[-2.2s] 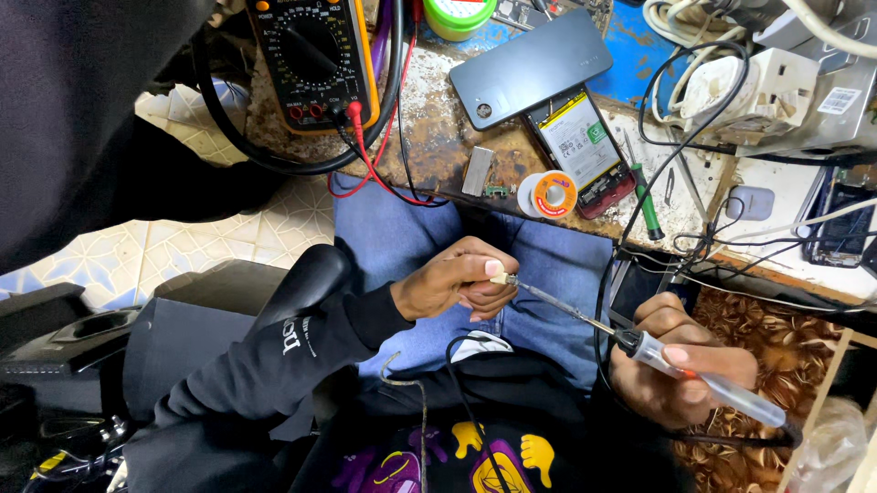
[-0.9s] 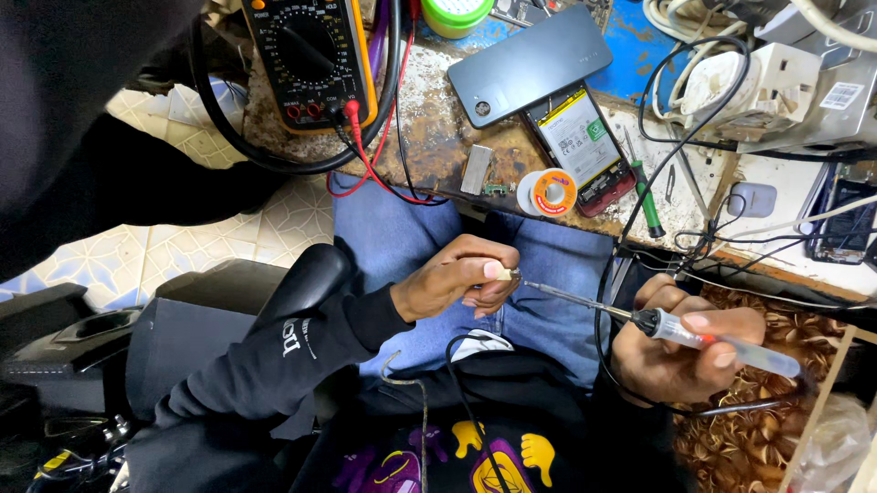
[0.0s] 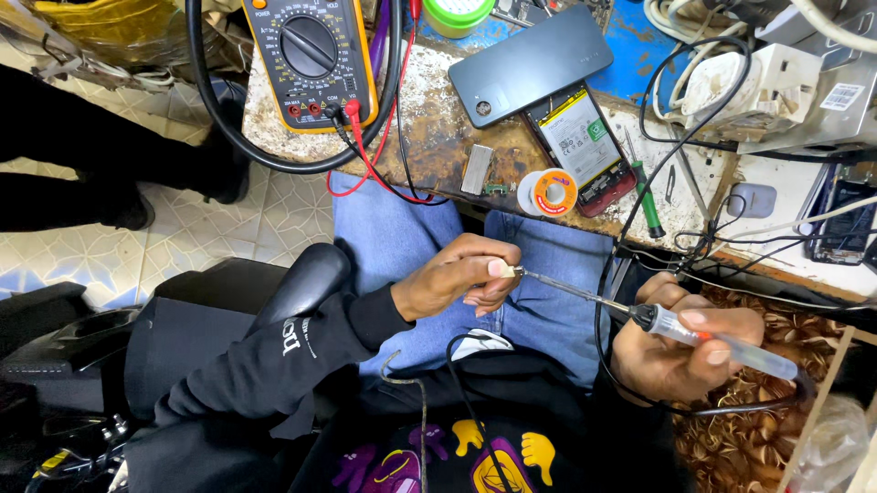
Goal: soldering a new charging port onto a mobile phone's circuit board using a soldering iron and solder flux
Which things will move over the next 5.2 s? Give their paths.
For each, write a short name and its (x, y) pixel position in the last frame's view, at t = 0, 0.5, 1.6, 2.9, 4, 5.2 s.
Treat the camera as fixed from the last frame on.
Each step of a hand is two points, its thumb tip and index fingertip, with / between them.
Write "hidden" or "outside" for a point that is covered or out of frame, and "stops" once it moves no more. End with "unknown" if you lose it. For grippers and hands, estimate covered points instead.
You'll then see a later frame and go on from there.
soldering iron with clear handle: (662, 322) (663, 322) (663, 322) (574, 238) (541, 186) (536, 193)
white cable plug with charging port: (510, 271) (510, 274) (510, 273) (498, 223) (496, 122) (499, 142)
left hand: (504, 267)/(489, 291) (506, 269)/(485, 295) (506, 268)/(484, 297) (503, 228)/(503, 219) (500, 137)/(494, 140) (506, 151)/(499, 155)
right hand: (717, 346)/(696, 323) (728, 348)/(699, 326) (725, 347)/(698, 325) (574, 279)/(586, 254) (494, 211)/(492, 200) (491, 218)/(492, 206)

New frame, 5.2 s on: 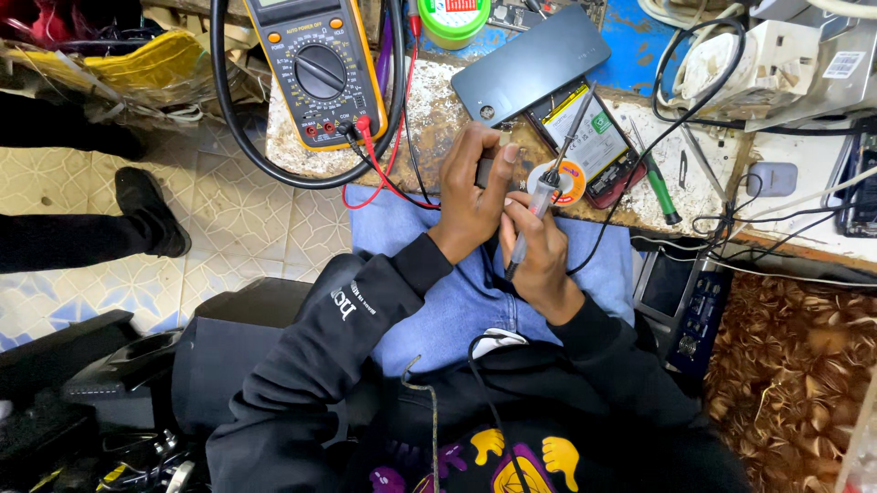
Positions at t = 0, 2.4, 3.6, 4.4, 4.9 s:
white cable plug with charging port: (504, 138) (526, 255) (534, 272) stops
left hand: (511, 147)/(505, 152) (526, 265)/(524, 274) (538, 286)/(526, 292) stops

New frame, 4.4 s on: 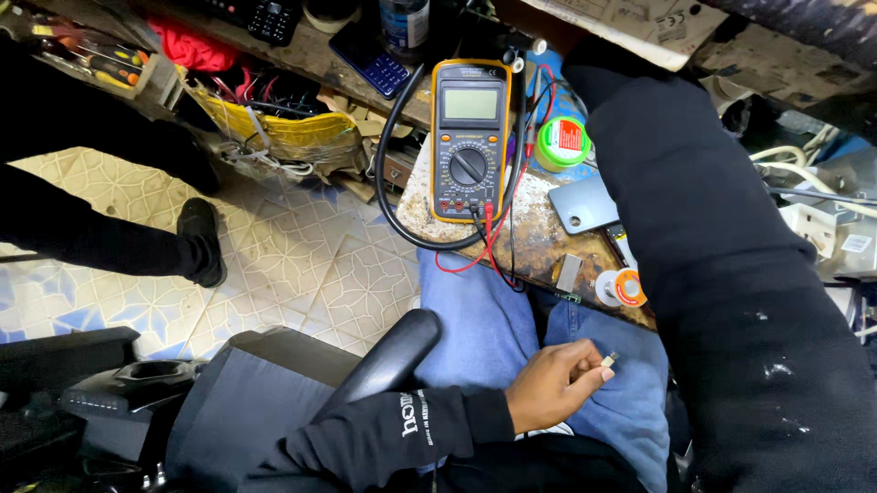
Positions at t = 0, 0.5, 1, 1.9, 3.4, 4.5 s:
white cable plug with charging port: (608, 360) (611, 358) (607, 359) (583, 318) (572, 300) (571, 299)
black hot air gun with hose: hidden hidden (495, 58) (731, 371) (719, 389) (721, 376)
left hand: (608, 375)/(593, 377) (610, 372)/(595, 375) (607, 373)/(590, 373) (587, 326)/(571, 341) (576, 308)/(569, 322) (576, 307)/(567, 320)

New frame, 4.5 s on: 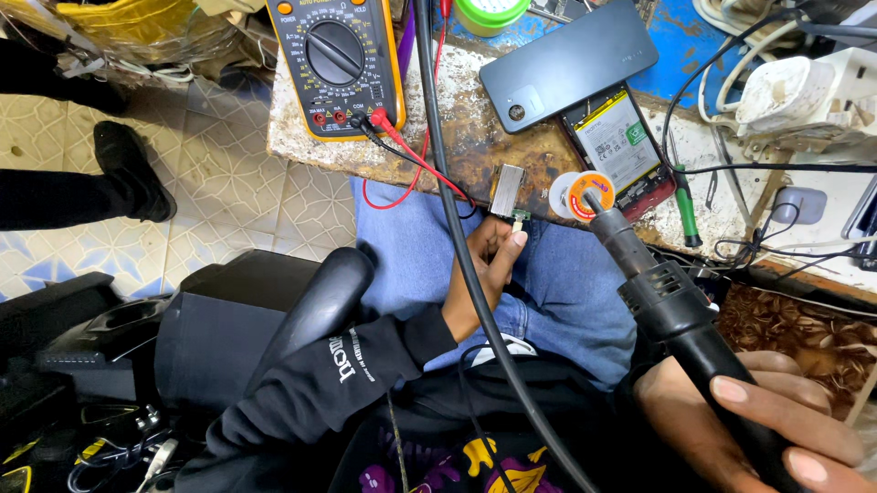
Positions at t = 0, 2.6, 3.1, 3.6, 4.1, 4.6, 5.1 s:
white cable plug with charging port: (517, 225) (547, 271) (545, 271) (546, 276) (547, 276) hidden hidden
black hot air gun with hose: (688, 333) hidden hidden hidden outside stops
orange and black multimeter: (333, 40) (333, 40) (333, 40) (333, 40) (318, 18) (298, 52) (330, 33)
left hand: (522, 236)/(512, 252) (547, 286)/(537, 291) (548, 285)/(535, 293) (548, 290)/(528, 299) (548, 288)/(536, 296) (529, 288)/(520, 302) (519, 285)/(525, 288)
right hand: outside/(795, 444) outside unknown

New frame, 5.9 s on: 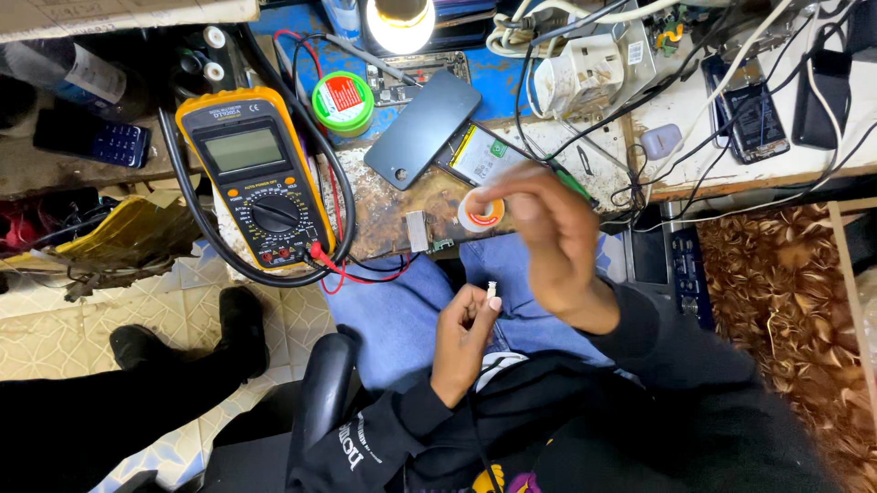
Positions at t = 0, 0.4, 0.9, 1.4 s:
white cable plug with charging port: (492, 290) (458, 285) stops
metal tweezers: (602, 151) (602, 151) (611, 153) (619, 154)
left hand: (493, 302)/(494, 317) (465, 295)/(470, 307) (461, 292)/(466, 304) (459, 289)/(460, 304)
right hand: (501, 209)/(466, 193) (590, 161)/(581, 143) (589, 136)/(586, 128) (613, 156)/(609, 146)

